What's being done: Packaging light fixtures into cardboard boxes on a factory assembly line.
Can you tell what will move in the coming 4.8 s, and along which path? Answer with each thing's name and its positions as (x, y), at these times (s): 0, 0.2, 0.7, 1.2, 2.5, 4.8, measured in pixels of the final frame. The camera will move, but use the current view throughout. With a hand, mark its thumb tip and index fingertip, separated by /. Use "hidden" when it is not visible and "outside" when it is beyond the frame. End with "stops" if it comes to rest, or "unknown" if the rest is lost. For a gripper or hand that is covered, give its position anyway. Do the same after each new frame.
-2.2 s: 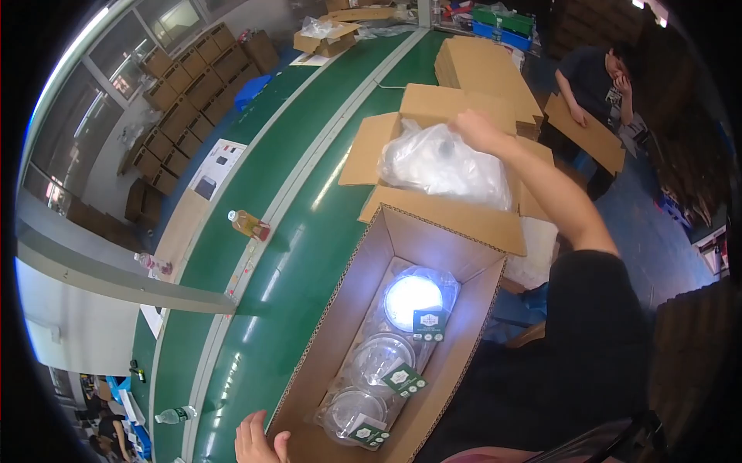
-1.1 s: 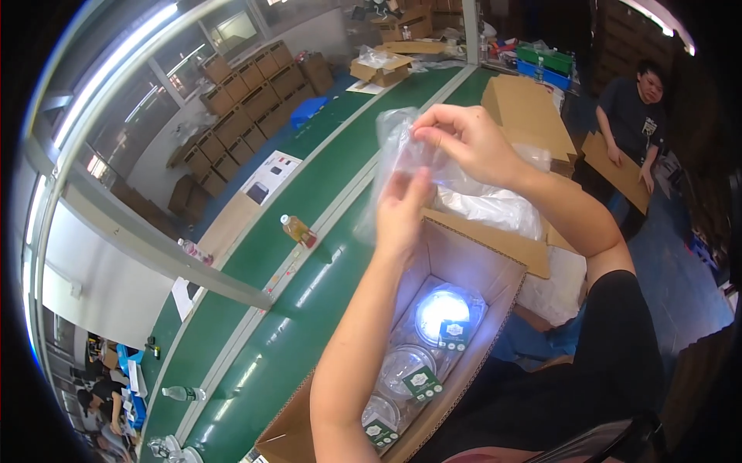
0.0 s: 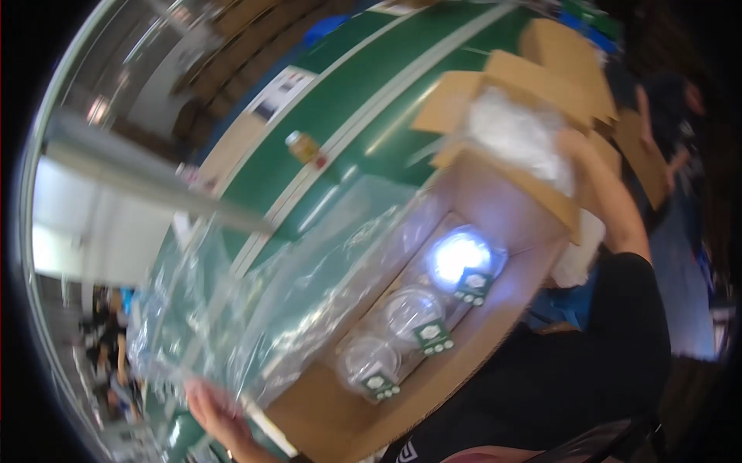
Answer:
clear plastic bag: (249, 307) (244, 338) (255, 393) (344, 336) (417, 327) hidden
left hand: (196, 381)/(189, 370) (234, 413)/(232, 403) (262, 453)/(239, 424) (327, 450)/(336, 451) (353, 400)/(321, 363) (305, 376)/(314, 370)
right hand: (571, 135)/(569, 133) (572, 127)/(572, 124) (335, 329)/(300, 318) (494, 291)/(483, 286) (502, 253)/(461, 225) unknown

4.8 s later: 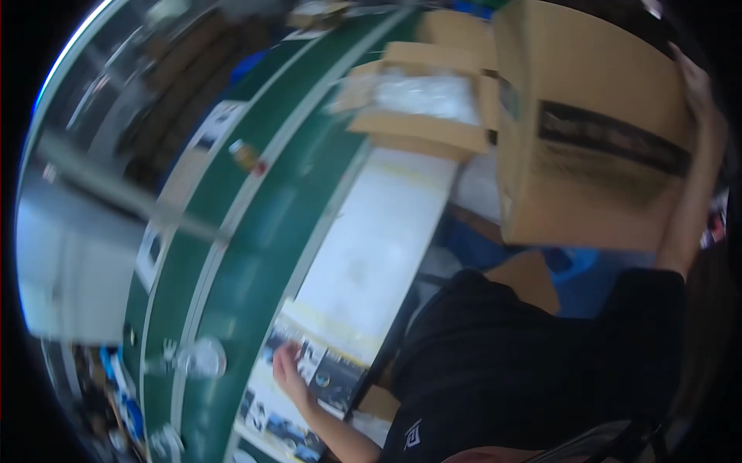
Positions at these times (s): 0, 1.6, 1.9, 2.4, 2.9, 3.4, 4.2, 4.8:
long cardboard box: hidden (497, 388) (497, 380) (509, 392) (496, 373) (531, 426) (398, 451) (302, 398)
clear dome lamp with tag: (197, 359) (197, 359) (197, 359) (197, 359) (220, 299) (234, 274) (219, 221) (257, 20)
left hand: (284, 346)/(292, 340) (515, 355)/(519, 355) (482, 342)/(485, 340) (493, 355)/(490, 357) (515, 403)/(516, 401) (581, 446)/(575, 447) outside outside/(197, 455)

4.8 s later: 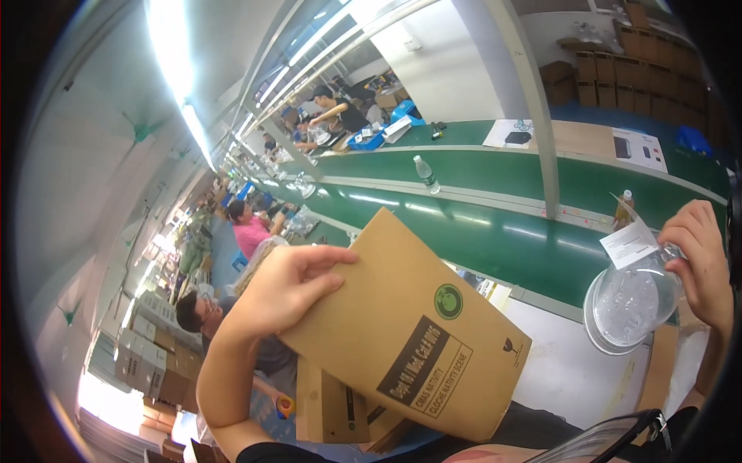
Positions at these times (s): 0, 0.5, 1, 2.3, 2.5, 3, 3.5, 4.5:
long cardboard box: (412, 330) (505, 306) (532, 302) (525, 355) stops
clear dome lamp with tag: (632, 301) hidden hidden (490, 259) (480, 269) (461, 286) (480, 295) (527, 349)
clear plastic liner bag: hidden hidden (534, 309) (548, 363) stops
left hand: (341, 280)/(357, 262) (523, 302)/(537, 300) (575, 416)/(611, 361) (472, 316)/(479, 304) (472, 329)/(470, 295) (454, 344)/(453, 307) (456, 349)/(458, 317) (458, 363)/(459, 349)

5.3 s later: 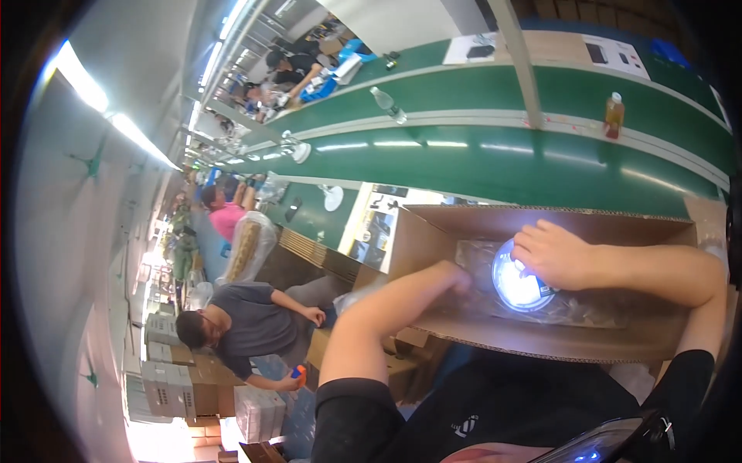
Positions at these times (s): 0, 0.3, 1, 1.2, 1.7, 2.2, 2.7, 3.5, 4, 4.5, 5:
clear dome lamp with tag: (525, 275) (500, 271) (480, 275) (480, 271) (474, 277) (481, 276) stops
clear plastic liner bag: (568, 303) (568, 303) (556, 294) (558, 292) (565, 260) (557, 289) (544, 287) (545, 284) (553, 281) (546, 287) (544, 287)
left hand: (465, 295)/(467, 288) (468, 297)/(468, 289) (467, 316)/(472, 311) (461, 324)/(465, 318) (440, 281)/(445, 265) (468, 281)/(467, 258) (461, 269)/(463, 248) (464, 273)/(470, 255) (465, 282)/(467, 265) (465, 275)/(471, 261) (464, 285)/(468, 264)
right hand: (525, 277)/(524, 258) (502, 268)/(495, 255) (475, 276)/(475, 263) (473, 274)/(476, 258) (476, 276)/(472, 263) (497, 275)/(505, 260) (556, 313)/(557, 307) (523, 322)/(527, 313) (526, 315)/(524, 309) (536, 270)/(530, 256) (596, 298)/(590, 287)

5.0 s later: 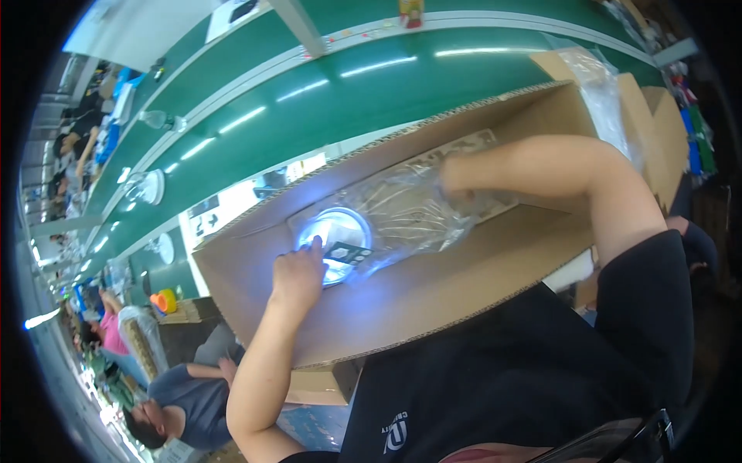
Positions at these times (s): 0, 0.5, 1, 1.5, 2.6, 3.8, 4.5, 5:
long cardboard box: (406, 222) (406, 222) (369, 235) (380, 232) (385, 213) (390, 204) (400, 211) (400, 211)
clear dome lamp with tag: (145, 188) (145, 188) (145, 188) (145, 188) (145, 188) (145, 188) (211, 142) (225, 136)
clear plastic liner bag: (408, 214) (417, 207) (446, 196) (422, 217) (429, 197) (435, 196) stops
left hand: (323, 271)/(312, 248) (302, 269)/(291, 247) (235, 291)/(209, 268) (228, 281)/(205, 251) (232, 273)/(205, 244) (230, 251)/(209, 223) (185, 151)/(180, 137) (203, 133)/(196, 126)
right hand: (472, 194)/(458, 186) (508, 196)/(504, 188) (518, 200)/(502, 195) (471, 193)/(463, 191) (429, 179)/(417, 166) (435, 79)/(402, 52) (430, 85)/(430, 91) (427, 89)/(428, 97)

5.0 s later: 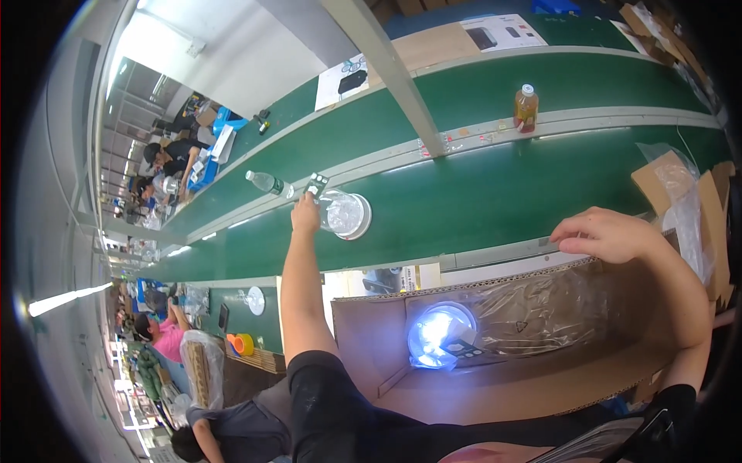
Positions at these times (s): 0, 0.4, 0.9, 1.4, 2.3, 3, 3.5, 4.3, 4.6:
clear dome lamp with tag: (342, 214) (351, 190) (537, 247) (573, 326) (469, 362) (594, 391) (588, 354) (545, 337) (535, 324)
left hand: (319, 206)/(311, 197) (322, 166)/(307, 163) (423, 160)/(348, 211) (463, 460)/(413, 421) (361, 336)/(351, 308) (557, 406)/(598, 389) (559, 365)/(587, 352) (540, 326)/(548, 317) (527, 324)/(532, 315)
right hand: (562, 245)/(558, 242) (563, 231)/(558, 213) (588, 274)/(547, 241) (625, 318)/(594, 273) (599, 432)/(593, 453) (643, 383)/(631, 353) (642, 293)/(642, 281) (589, 356)/(594, 314) (585, 332)/(582, 300)

